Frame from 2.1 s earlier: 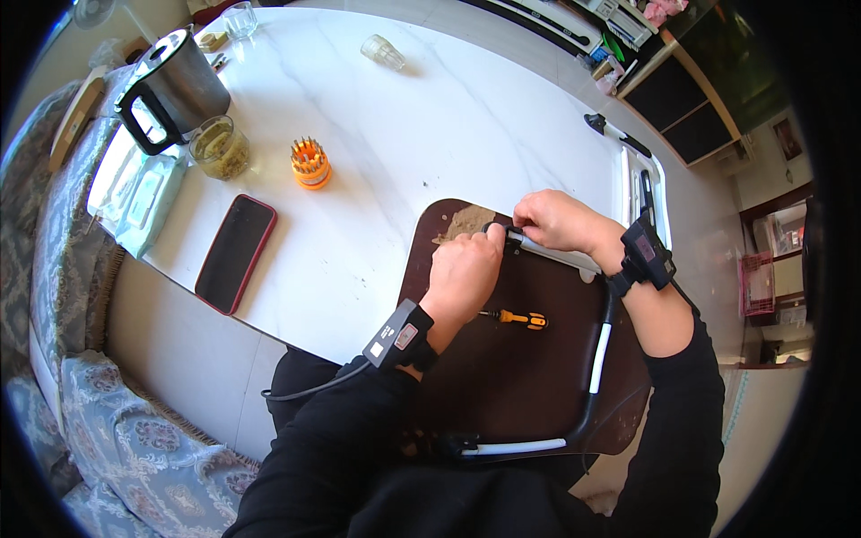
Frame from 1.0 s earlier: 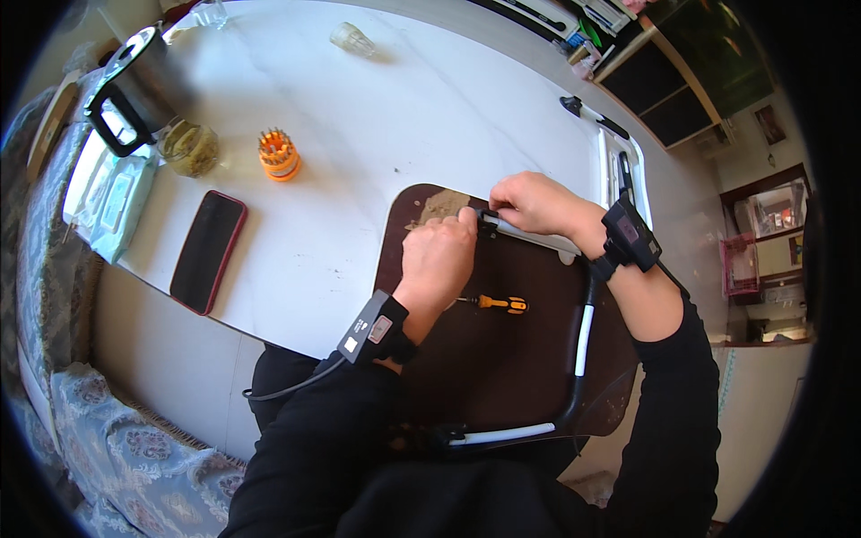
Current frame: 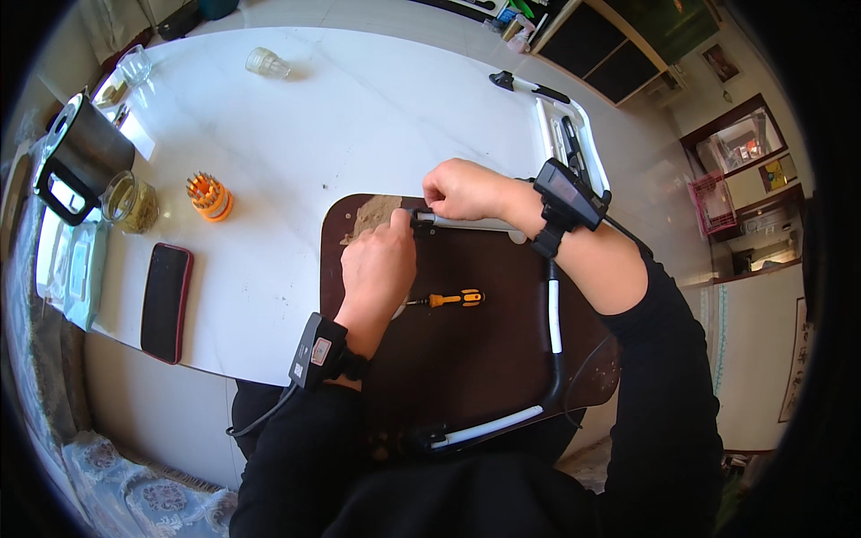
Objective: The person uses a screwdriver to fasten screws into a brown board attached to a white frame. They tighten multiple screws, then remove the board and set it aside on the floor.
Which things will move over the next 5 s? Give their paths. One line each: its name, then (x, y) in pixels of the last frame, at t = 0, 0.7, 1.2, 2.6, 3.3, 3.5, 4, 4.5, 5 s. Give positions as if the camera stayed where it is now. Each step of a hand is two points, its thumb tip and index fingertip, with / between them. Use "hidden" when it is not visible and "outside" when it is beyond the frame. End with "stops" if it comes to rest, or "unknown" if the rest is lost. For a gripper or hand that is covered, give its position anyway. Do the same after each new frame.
left hand: (406, 231)/(397, 233) (408, 232)/(397, 234) (409, 232)/(400, 231) (373, 218)/(384, 216) stops
right hand: (439, 205)/(436, 206) (424, 210)/(433, 215) (439, 211)/(438, 210) (433, 234)/(442, 233) (426, 229)/(436, 234) (425, 225)/(435, 230) stops

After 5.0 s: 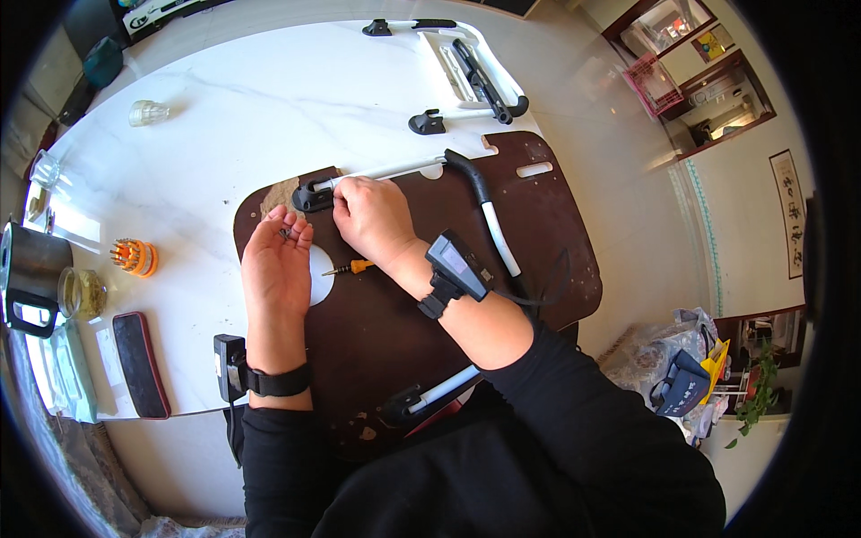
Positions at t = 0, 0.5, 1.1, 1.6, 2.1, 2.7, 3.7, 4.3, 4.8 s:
right hand: (334, 199)/(343, 197) (338, 196)/(344, 199) (339, 196)/(345, 196) (337, 195)/(346, 197) (342, 196)/(347, 200) (342, 196)/(344, 198) (352, 202)/(350, 203) stops

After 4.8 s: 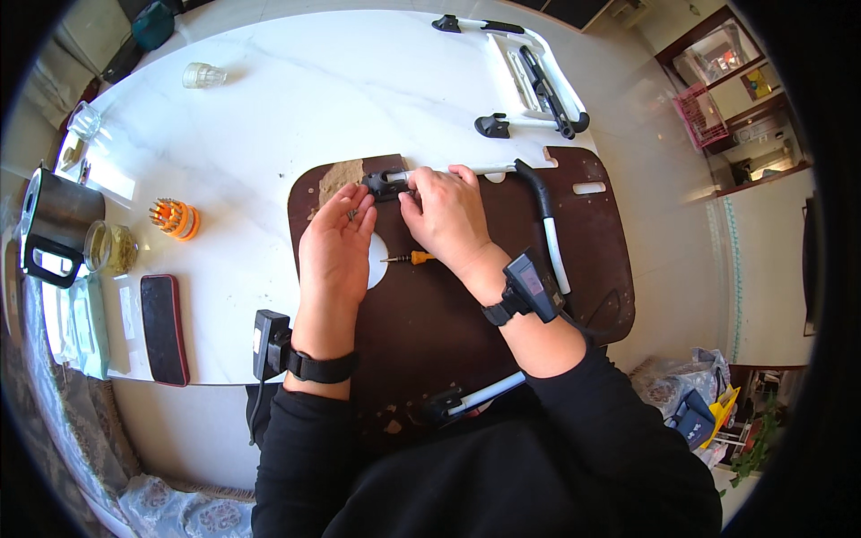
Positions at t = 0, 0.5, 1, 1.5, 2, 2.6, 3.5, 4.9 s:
orange and black screwdriver: (420, 257) (420, 257) (420, 257) (420, 257) (420, 257) (420, 257) (422, 269) (290, 189)
white and black U-shaped leg frame: (556, 256) (556, 256) (556, 256) (556, 256) (556, 256) (556, 256) (567, 253) (558, 73)
bunch of small screws: (352, 214) (352, 213) (351, 214) (437, 176) (503, 150) hidden hidden hidden
left hand: (342, 195)/(354, 186) (342, 199)/(354, 187) (342, 196)/(354, 185) (383, 198)/(400, 176) (364, 190)/(385, 185) (296, 180)/(316, 174) (398, 258)/(401, 252) (279, 209)/(273, 213)
right hand: (413, 194)/(416, 194) (415, 191)/(418, 192) (419, 199)/(414, 203) (387, 186)/(370, 187) (512, 127)/(493, 128) (560, 69)/(545, 76) (555, 261)/(567, 263) (555, 72)/(560, 58)

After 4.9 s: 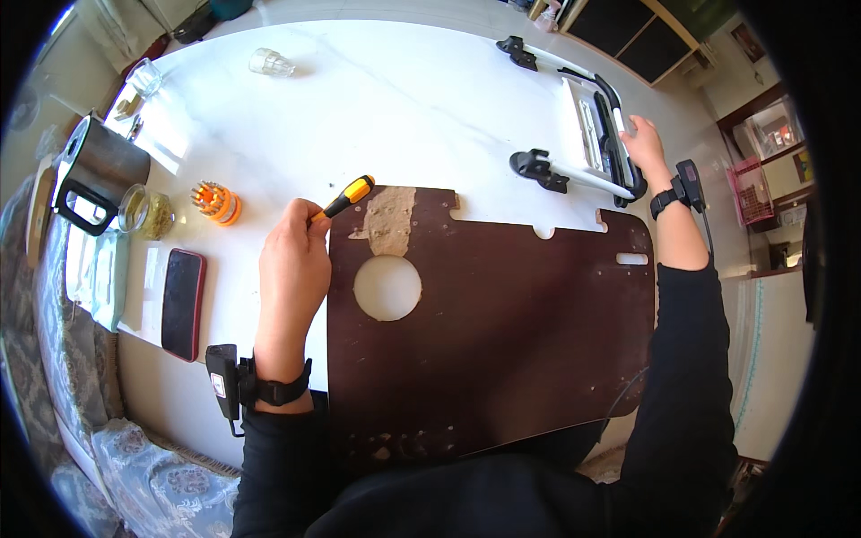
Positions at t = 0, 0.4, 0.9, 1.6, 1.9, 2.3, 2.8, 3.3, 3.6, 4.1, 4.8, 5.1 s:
orange and black screwdriver: (338, 204) (283, 211) (279, 198) (278, 207) stops
brown wooden board: (492, 328) (492, 328) (492, 328) (515, 360) (521, 401) (572, 420) (697, 460) (716, 416) (691, 399) (662, 394) stops
left hand: (322, 219)/(316, 221) (275, 224)/(264, 229) (270, 212)/(259, 204) (308, 360)/(280, 340) (280, 367)/(281, 358) (299, 368)/(306, 365) (691, 229)/(664, 223) (485, 355)/(487, 333) (483, 365)/(492, 342) (474, 375)/(488, 354) (478, 369)/(497, 339) (480, 359)/(495, 325)
right hand: (621, 129)/(629, 115) (602, 157)/(606, 137) (642, 354)/(662, 337) (632, 395)/(624, 380) (647, 436)/(641, 411) (650, 476)/(645, 451) (634, 525)/(643, 498) (690, 497)/(697, 482) (696, 448)/(699, 436) (676, 439)/(680, 427) (683, 426)/(692, 407) (683, 425)/(690, 408)

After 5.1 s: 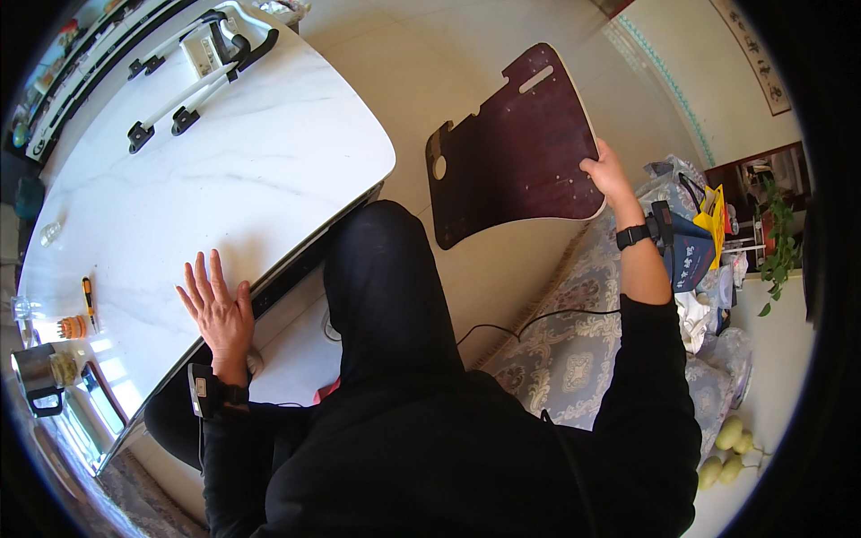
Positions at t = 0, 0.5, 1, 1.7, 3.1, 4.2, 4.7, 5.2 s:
brown wooden board: (513, 159) (511, 160) (496, 143) (491, 152) (302, 11) (289, 7) stops
left hand: (240, 281)/(213, 251) (241, 280)/(220, 270) (255, 277)/(231, 260) (212, 331)/(203, 315) (224, 295)/(196, 272) (224, 303)/(203, 276) (230, 293)/(205, 266) (236, 270)/(208, 246)
right hand: (583, 163)/(576, 141) (582, 162)/(576, 140) (554, 138)/(549, 114) (533, 130)/(532, 108) (326, 13)/(332, 6) (311, 6)/outside (324, 3)/outside outside

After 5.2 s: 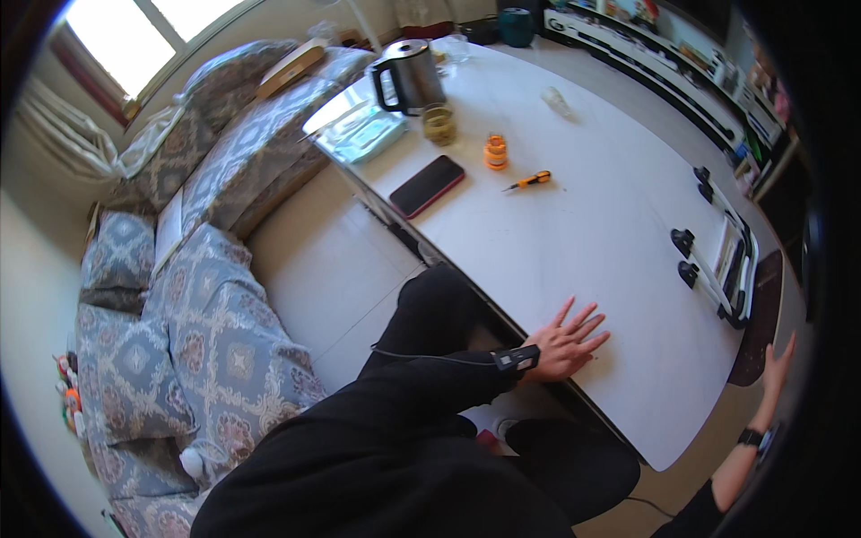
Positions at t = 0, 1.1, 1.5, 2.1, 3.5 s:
left hand: (588, 358)/(608, 331) (600, 355)/(617, 325) (602, 350)/(620, 315) (328, 407)/(309, 382) (375, 315)/(361, 273)
right hand: (777, 346)/(795, 330) (586, 474)/(631, 468) outside (619, 441)/(641, 423) (600, 464)/(615, 445)

